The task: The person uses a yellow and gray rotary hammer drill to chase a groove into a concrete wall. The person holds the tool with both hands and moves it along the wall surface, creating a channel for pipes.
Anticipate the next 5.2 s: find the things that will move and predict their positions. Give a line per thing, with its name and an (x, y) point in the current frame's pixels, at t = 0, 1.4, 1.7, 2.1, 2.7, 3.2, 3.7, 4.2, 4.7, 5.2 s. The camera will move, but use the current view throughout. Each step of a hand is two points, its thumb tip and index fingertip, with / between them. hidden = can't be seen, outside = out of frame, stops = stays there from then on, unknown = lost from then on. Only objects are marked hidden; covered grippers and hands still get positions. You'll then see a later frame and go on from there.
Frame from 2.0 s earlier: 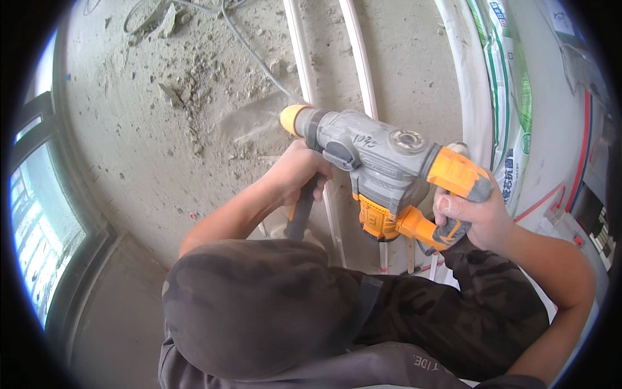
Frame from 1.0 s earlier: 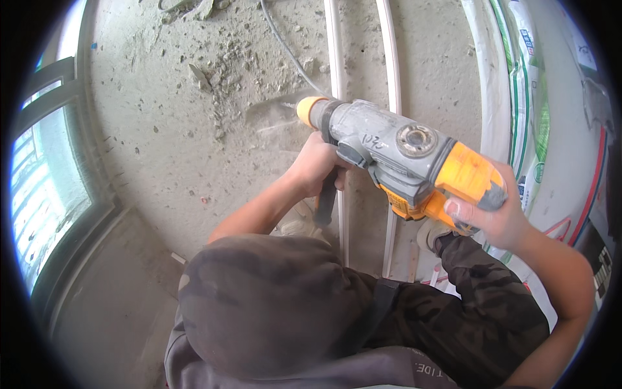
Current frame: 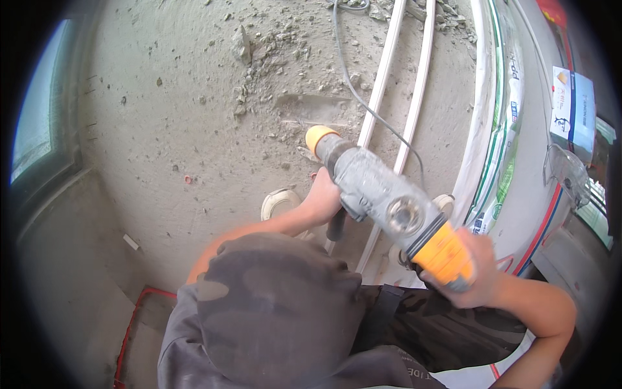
yellow and gray rotary hammer drill: (385, 202) (439, 214) (398, 221) (398, 210) (419, 177) (456, 140) (458, 106) (454, 134) (425, 179) (429, 185)
left hand: (356, 177)/(359, 170) (401, 187)/(401, 189) (357, 193)/(368, 192) (348, 190)/(357, 187) (372, 189)/(370, 182) (399, 166)/(398, 161) (405, 135)/(400, 136) (401, 153)/(399, 150) (372, 179)/(375, 173) (372, 179)/(375, 176)
right hand: (425, 280)/(429, 253) (459, 317)/(482, 258) (390, 319)/(412, 280) (407, 292)/(415, 262) (469, 266)/(471, 203) (521, 156)/(505, 130) (505, 85)/(498, 86) (511, 148)/(498, 133) (471, 215)/(464, 194) (471, 223)/(463, 205)

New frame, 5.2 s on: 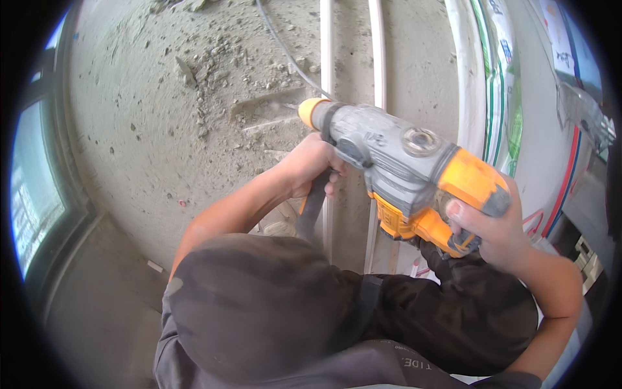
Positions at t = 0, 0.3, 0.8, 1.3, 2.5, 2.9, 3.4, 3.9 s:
yellow and gray rotary hammer drill: (398, 163) (395, 152) (398, 119) (391, 135) (412, 178) (372, 224) hidden (26, 204)
left hand: (342, 167)/(343, 164) (342, 167)/(343, 156) (339, 153)/(337, 152) (336, 156)/(336, 149) (258, 150)/(251, 140) (366, 220)/(366, 153) (55, 208)/(56, 166) (102, 343)/(94, 328)
right hand: (449, 209)/(441, 183) (460, 190)/(450, 161) (460, 129)/(452, 119) (456, 155)/(444, 138) (463, 254)/(482, 215) outside/(481, 351) unknown

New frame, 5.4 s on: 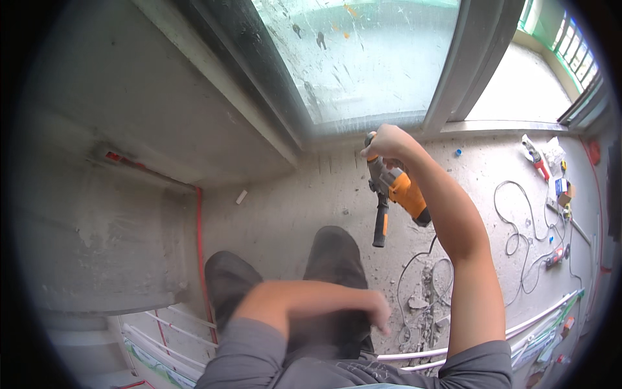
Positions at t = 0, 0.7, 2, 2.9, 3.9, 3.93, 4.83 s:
yellow and gray rotary hammer drill: (391, 180) (407, 198) (331, 190) (325, 197) (338, 202) (338, 202) (342, 205)
left hand: (382, 336)/(373, 319) (318, 317)/(331, 318) (331, 198)/(330, 198) (321, 190)/(316, 192) (321, 197)/(321, 197) (321, 196)/(320, 196) (325, 200)/(323, 200)
right hand: (366, 155)/(381, 155) (412, 213)/(421, 211) (311, 195)/(324, 192) (314, 196)/(319, 202) (341, 202)/(342, 207) (340, 203)/(342, 207) (343, 209)/(346, 212)

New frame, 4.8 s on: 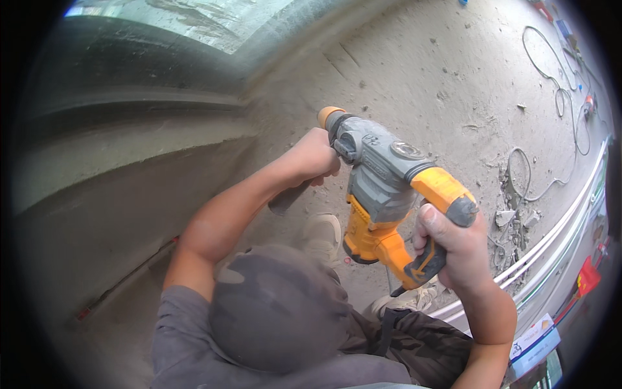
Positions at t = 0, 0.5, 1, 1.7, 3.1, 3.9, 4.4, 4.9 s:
yellow and gray rotary hammer drill: (385, 173) (361, 185) (360, 194) (371, 205) (370, 216) (345, 180) (331, 195) (350, 206)
left hand: (337, 167)/(334, 168) (333, 161)/(322, 170) (323, 171)/(318, 174) (343, 188)/(337, 188) (307, 185)/(309, 170) (301, 164)/(298, 141) (296, 168)/(293, 145) (300, 171)/(302, 154)
right hand: (420, 212)/(413, 198) (382, 243)/(383, 224) (378, 252)/(381, 234) (387, 294)/(403, 263) (376, 292)/(383, 273) (352, 238)/(359, 224) (311, 270)/(328, 257) (358, 269)/(362, 257)

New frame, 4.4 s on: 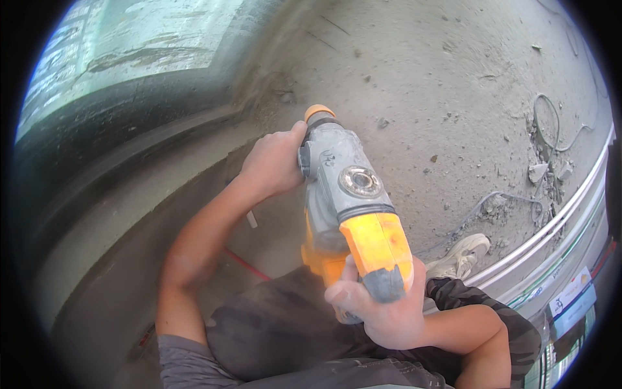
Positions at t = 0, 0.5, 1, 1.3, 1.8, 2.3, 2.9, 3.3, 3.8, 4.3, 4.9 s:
yellow and gray rotary hammer drill: (344, 190) (367, 195) (385, 149) (372, 119) (301, 58) (228, 53) (395, 131) (382, 141) (380, 93) (435, 116) (319, 130)
left hand: (307, 162)/(298, 139) (312, 163)/(310, 146) (323, 143)/(317, 125) (320, 121)/(312, 109) (330, 82)/(323, 82) (296, 64)/(299, 68) (372, 138)/(370, 134) (350, 129)/(353, 134) (345, 113)/(346, 113) (380, 135)/(380, 130) (315, 102)/(320, 99)
right hand: (327, 282)/(345, 263) (379, 268)/(385, 251) (421, 198)/(421, 180) (404, 164)/(409, 145) (267, 87)/(263, 51) (129, 115)/(143, 98) (421, 245)/(447, 189) (400, 217)/(418, 182) (407, 128)/(414, 96) (493, 163)/(492, 129) (336, 219)/(317, 183)

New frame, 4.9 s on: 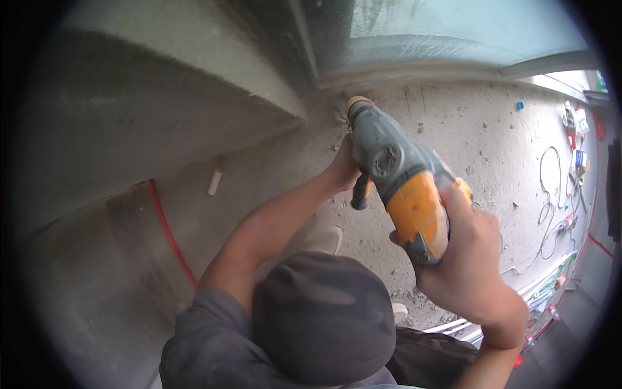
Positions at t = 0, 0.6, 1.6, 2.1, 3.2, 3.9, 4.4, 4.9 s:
yellow and gray rotary hammer drill: (398, 165) (435, 177) (456, 197) (396, 210) (392, 201) (377, 203) (393, 201) (398, 217)
left hand: (381, 137)/(385, 139) (406, 155)/(407, 163) (411, 188)/(411, 183) (370, 173)/(357, 159) (358, 164)/(349, 155) (351, 163)/(343, 148) (363, 165)/(355, 157) (365, 179)/(353, 166)
right hand: (408, 239)/(429, 208) (448, 255)/(474, 231) (488, 245)/(496, 219) (414, 259)/(415, 246) (417, 243)/(412, 238) (389, 260)/(391, 243) (413, 254)/(409, 237) (414, 272)/(414, 256)

